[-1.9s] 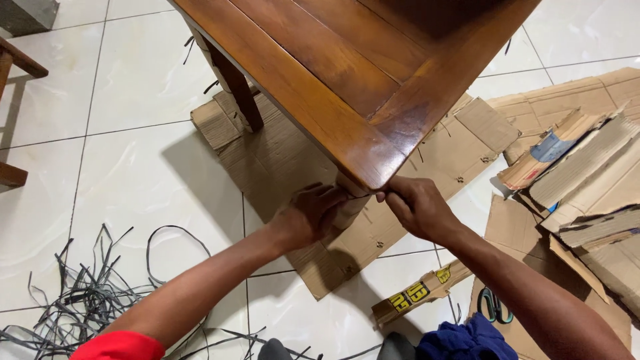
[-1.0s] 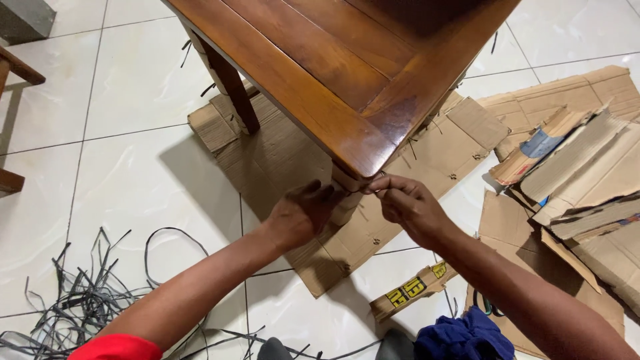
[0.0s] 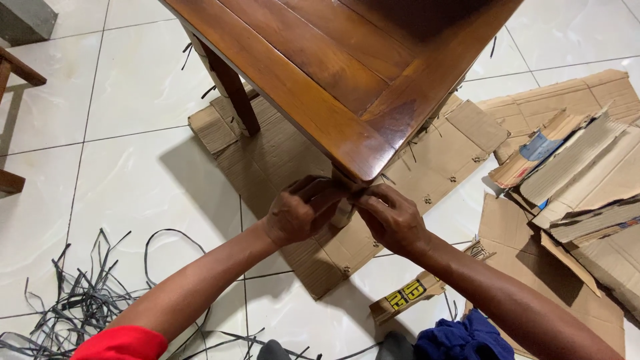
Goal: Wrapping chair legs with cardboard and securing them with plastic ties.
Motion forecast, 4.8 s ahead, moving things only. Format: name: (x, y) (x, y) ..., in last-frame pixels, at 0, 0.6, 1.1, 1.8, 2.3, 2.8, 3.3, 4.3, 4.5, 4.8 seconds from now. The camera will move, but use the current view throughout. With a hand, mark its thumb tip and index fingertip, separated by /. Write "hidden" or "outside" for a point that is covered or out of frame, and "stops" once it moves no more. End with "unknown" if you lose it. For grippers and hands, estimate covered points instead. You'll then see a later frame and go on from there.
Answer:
left hand: (343, 202)/(344, 185) (346, 200)/(349, 198) (349, 197)/(351, 195) (346, 204)/(347, 197) (345, 198)/(342, 201) (343, 193)/(338, 195) (349, 205)/(338, 187) (306, 233)/(304, 230) (284, 259)/(283, 247) (280, 263)/(275, 256)
right hand: (360, 201)/(358, 205) (360, 206)/(358, 205) (359, 203)/(361, 205) (358, 208)/(362, 206) (355, 205)/(356, 206) (357, 208)/(356, 206) (361, 214)/(363, 211) (401, 244)/(400, 244) (409, 255)/(406, 252) (377, 260)/(373, 256)

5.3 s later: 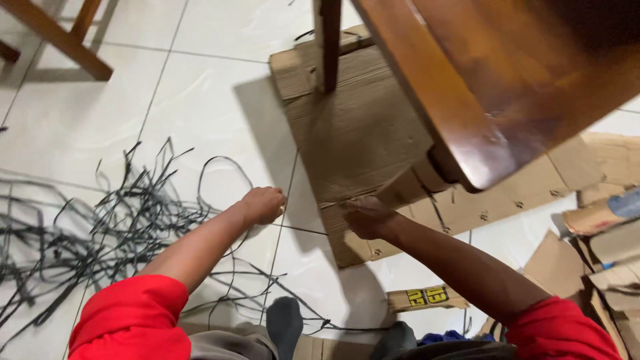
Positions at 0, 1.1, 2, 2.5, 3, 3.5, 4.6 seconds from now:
black plastic tie: hidden hidden (190, 227) (210, 192) (264, 179) (354, 208) (417, 161)
left hand: (279, 213)/(277, 209) (195, 267)/(191, 255) (191, 234)/(194, 231) (202, 177)/(196, 167) (245, 165)/(246, 166) (310, 160)/(313, 163) (411, 184)/(430, 145)
right hand: (352, 227)/(356, 224) (281, 233)/(269, 222) (299, 234)/(295, 229) (266, 209)/(263, 206) (278, 188)/(284, 203) (389, 222)/(396, 227) (447, 176)/(442, 171)

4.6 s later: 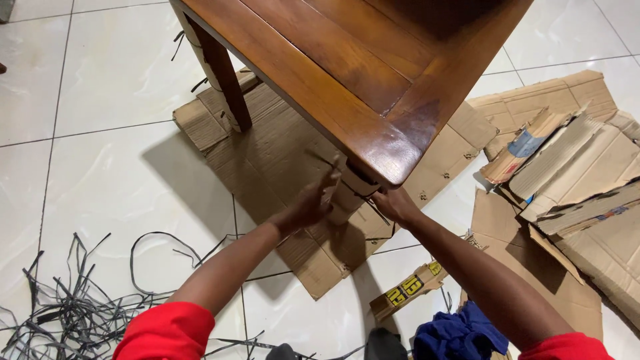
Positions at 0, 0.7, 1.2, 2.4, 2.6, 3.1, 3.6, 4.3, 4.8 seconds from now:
black plastic tie: (338, 178) (333, 197) (342, 214) (351, 220) (347, 217) stops
left hand: (339, 202)/(344, 161) (330, 201)/(337, 190) (336, 227)/(339, 221) (356, 224)/(353, 221) (350, 227)/(350, 220) (347, 228)/(349, 217) (343, 211)/(336, 213) (344, 218)/(339, 218) (339, 219)/(346, 214)
right hand: (367, 185)/(363, 180) (365, 186)/(365, 185) (368, 207)/(368, 215) (358, 218)/(356, 221) (352, 217)/(352, 223) (347, 218)/(354, 220) (359, 227)/(358, 226) (354, 222)/(354, 224) (350, 221)/(352, 222)

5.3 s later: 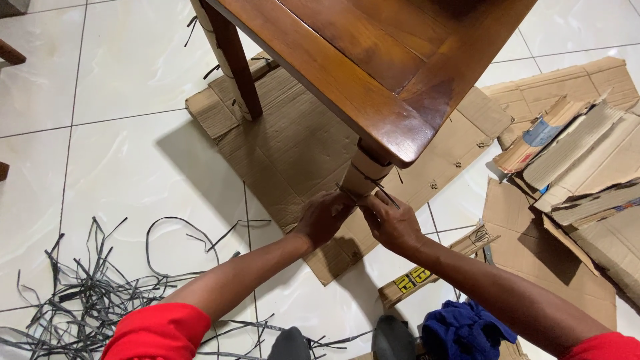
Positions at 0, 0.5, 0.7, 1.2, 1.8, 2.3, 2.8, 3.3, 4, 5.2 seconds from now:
left hand: (349, 206)/(345, 209) (357, 217)/(352, 208) (361, 214)/(356, 211) (353, 207)/(350, 199) (349, 200)/(351, 193) (349, 202)/(352, 194) (345, 215)/(358, 203) (352, 217)/(354, 216) (349, 207)/(352, 203) (356, 206)/(350, 204)
right hand: (365, 209)/(365, 209) (364, 215)/(367, 215) (363, 213)/(367, 213) (375, 212)/(372, 203) (379, 212)/(379, 208) (382, 212)/(382, 211) (384, 209)/(376, 202) (370, 211)/(362, 204) (361, 208)/(363, 206) (363, 205)/(366, 204)

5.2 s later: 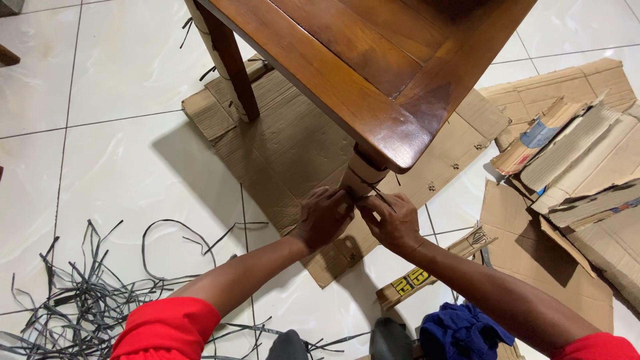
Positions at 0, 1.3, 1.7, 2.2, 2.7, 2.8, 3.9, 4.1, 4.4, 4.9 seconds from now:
black plastic tie: (235, 225) (235, 225) (235, 225) (235, 225) (235, 225) (235, 225) (235, 225) (235, 224) (222, 211) (296, 236)
left hand: (355, 208)/(349, 206) (350, 205)/(347, 211) (350, 200)/(341, 204) (352, 199)/(343, 197) (339, 217)/(338, 213) (335, 223)/(335, 219) (199, 260)/(200, 263) (199, 263)/(207, 261) (204, 241)/(208, 237) (266, 230)/(267, 221)
right hand: (362, 208)/(365, 206) (360, 212)/(361, 211) (366, 211)/(367, 208) (369, 221)/(372, 221) (368, 235)/(371, 233) (367, 239)/(370, 237) (354, 280)/(357, 280) (356, 280)/(360, 279) (356, 278)/(359, 278) (324, 253)/(324, 245)

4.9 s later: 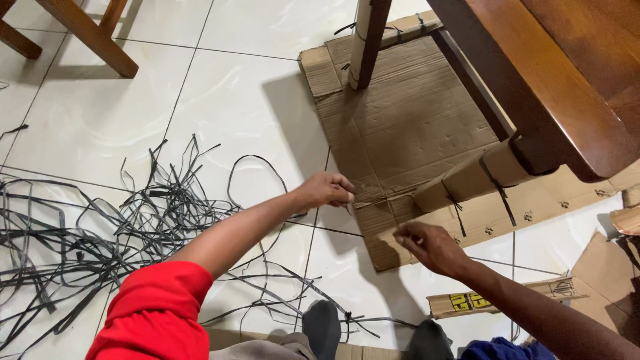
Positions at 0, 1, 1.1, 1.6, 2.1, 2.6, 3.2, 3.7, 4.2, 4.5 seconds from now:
black plastic tie: (368, 215) (327, 210) (316, 207) (316, 229) (326, 228) (325, 193) (333, 231) stops
black plastic tie: hidden hidden hidden (227, 242) (242, 208) (308, 179) (394, 195) (431, 178) (429, 179) (429, 170)
left hand: (351, 198)/(352, 191) (244, 223)/(247, 221) (232, 232)/(237, 229) (227, 254)/(224, 247) (234, 221)/(239, 213) (303, 186)/(312, 182) (362, 179)/(357, 177) (412, 182)/(421, 173) (424, 182)/(446, 170) (418, 182)/(439, 167)
right hand: (400, 240)/(400, 233) (327, 213)/(331, 216) (316, 211)/(319, 214) (316, 240)/(315, 235) (326, 229)/(322, 225) (323, 178)/(305, 179) (424, 215)/(427, 222) (523, 213)/(520, 217) (463, 191)/(456, 188) (468, 181)/(462, 181)

